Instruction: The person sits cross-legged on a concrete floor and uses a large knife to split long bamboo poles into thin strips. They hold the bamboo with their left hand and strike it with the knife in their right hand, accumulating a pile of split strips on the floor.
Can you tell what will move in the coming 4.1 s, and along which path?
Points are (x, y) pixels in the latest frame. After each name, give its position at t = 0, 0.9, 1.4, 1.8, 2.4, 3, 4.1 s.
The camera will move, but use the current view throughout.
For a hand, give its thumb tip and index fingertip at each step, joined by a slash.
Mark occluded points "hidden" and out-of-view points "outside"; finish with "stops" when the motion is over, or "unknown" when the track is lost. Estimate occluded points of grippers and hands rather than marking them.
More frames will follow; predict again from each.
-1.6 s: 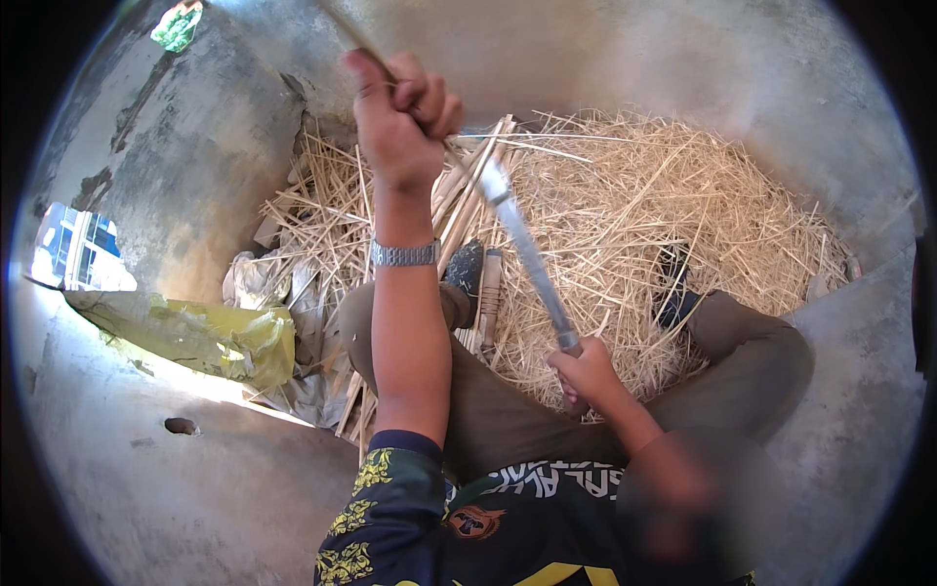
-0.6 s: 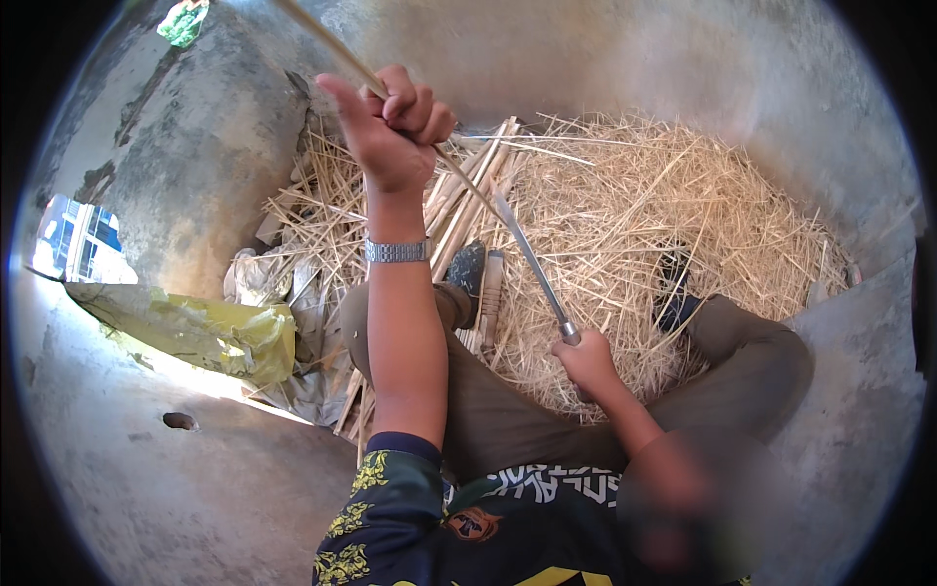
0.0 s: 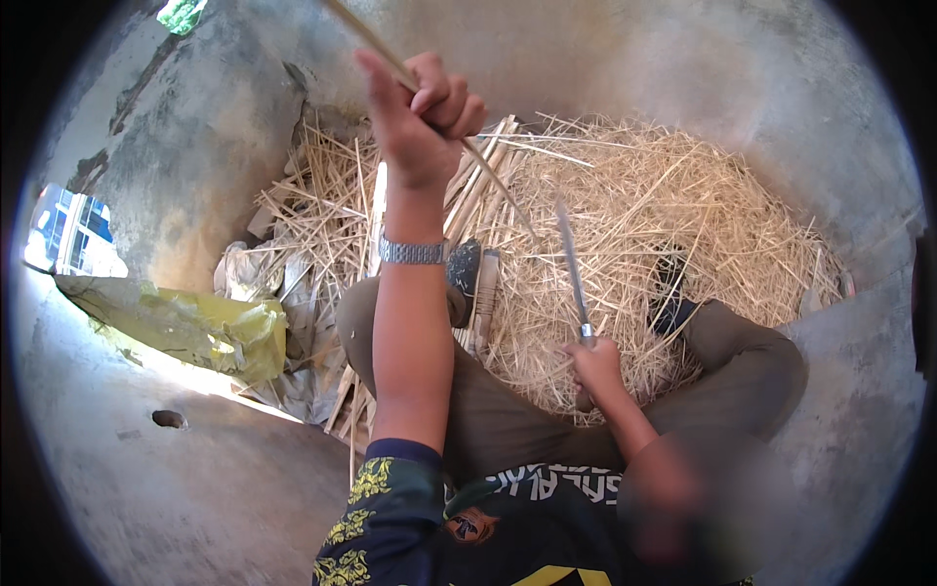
long thin bamboo strip: (467, 144) (477, 147) (471, 142) (464, 138) (467, 139) (445, 140) (450, 142)
large knife with wooden handle: (575, 286) (547, 277) (548, 275) (581, 266) (545, 263) stops
left hand: (339, 61)/(417, 112) (342, 56)/(429, 105) (350, 61)/(429, 108) (335, 57)/(406, 104) (351, 52)/(415, 104) (325, 62)/(393, 106) (329, 63)/(396, 109)
right hand: (566, 343)/(575, 358) (559, 351)/(568, 364) (559, 352)/(568, 366) (561, 340)/(566, 354) (559, 332)/(564, 344) (555, 320)/(561, 334) (559, 320)/(565, 332)

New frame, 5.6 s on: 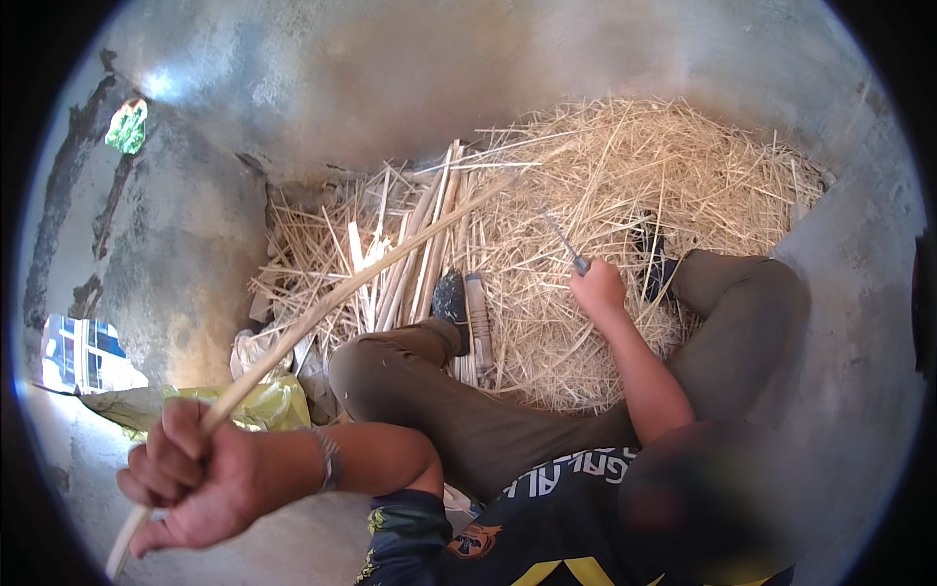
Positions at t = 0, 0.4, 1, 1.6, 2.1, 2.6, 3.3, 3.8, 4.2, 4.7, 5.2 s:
long thin bamboo strip: (325, 305) (304, 323) (312, 263) (357, 296) (336, 320) (323, 328) (356, 381) (325, 353) (291, 303) (290, 241) (586, 124)
large knife with wooden handle: (568, 246) (578, 250) (444, 242) (533, 216) (578, 210) (402, 300) (547, 194) (615, 227) (566, 158) (478, 198) (614, 162)
left hand: (134, 551)/(163, 499) (149, 565)/(173, 526) (149, 527)/(180, 453) outside/(200, 528) outside/(201, 570) outside/(214, 584) outside (161, 581)/(182, 540) (118, 362)/(164, 333) (155, 229)/(214, 208) (523, 289)/(533, 260)
right hand: (569, 274)/(570, 277) (580, 270)/(579, 275) (511, 280)/(522, 288) (560, 264)/(557, 269) (582, 266)/(581, 272) (506, 297)/(519, 304) (563, 262)/(564, 267) (586, 261)/(586, 271) (546, 232)/(554, 242) (488, 286)/(494, 289) (599, 192)/(576, 212)

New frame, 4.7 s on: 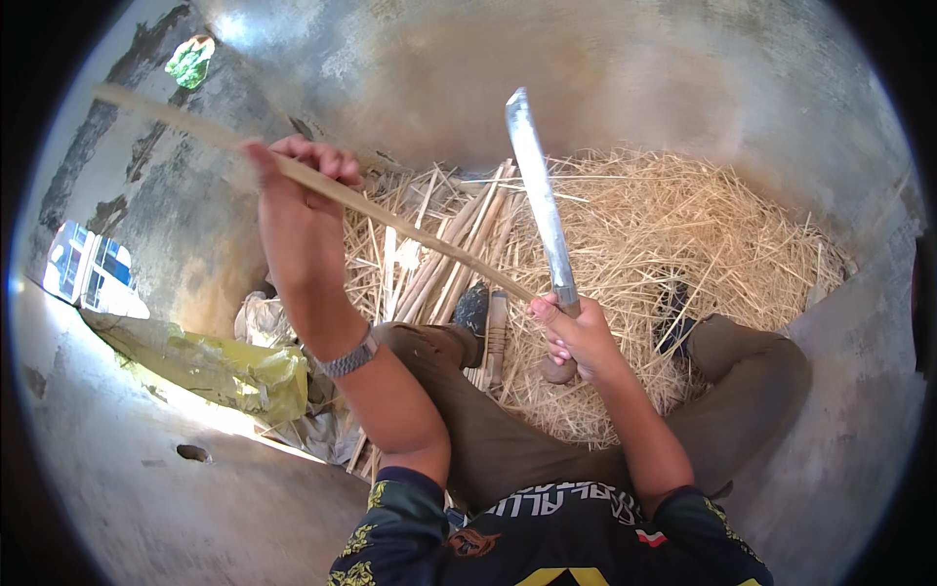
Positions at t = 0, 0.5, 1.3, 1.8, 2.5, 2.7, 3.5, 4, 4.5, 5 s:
long thin bamboo strip: (369, 209) (662, 181) (611, 209) (364, 316) (278, 258) (309, 160) (622, 250) (693, 283) (681, 335) (532, 153)
large knife with wooden handle: (545, 220) (678, 221) (763, 174) (735, 207) (667, 218) (646, 228) (687, 272) (685, 265) (679, 273) (671, 278)
left hand: (239, 152)/(305, 153) (570, 314)/(581, 290) (569, 356)/(597, 340) (315, 342)/(324, 347) (198, 247)/(186, 243) (214, 147)/(215, 136) (694, 157)/(692, 148) (734, 330)/(740, 321) (693, 388)/(703, 378) (559, 153)/(565, 144)
right hand: (535, 304)/(537, 308) (659, 244)/(635, 256) (703, 255)/(700, 260) (695, 277)/(693, 284) (651, 299)/(657, 314) (643, 312)/(654, 329) (664, 300)/(670, 314) (683, 259)/(683, 271) (675, 301)/(670, 308) (652, 306)/(667, 312)

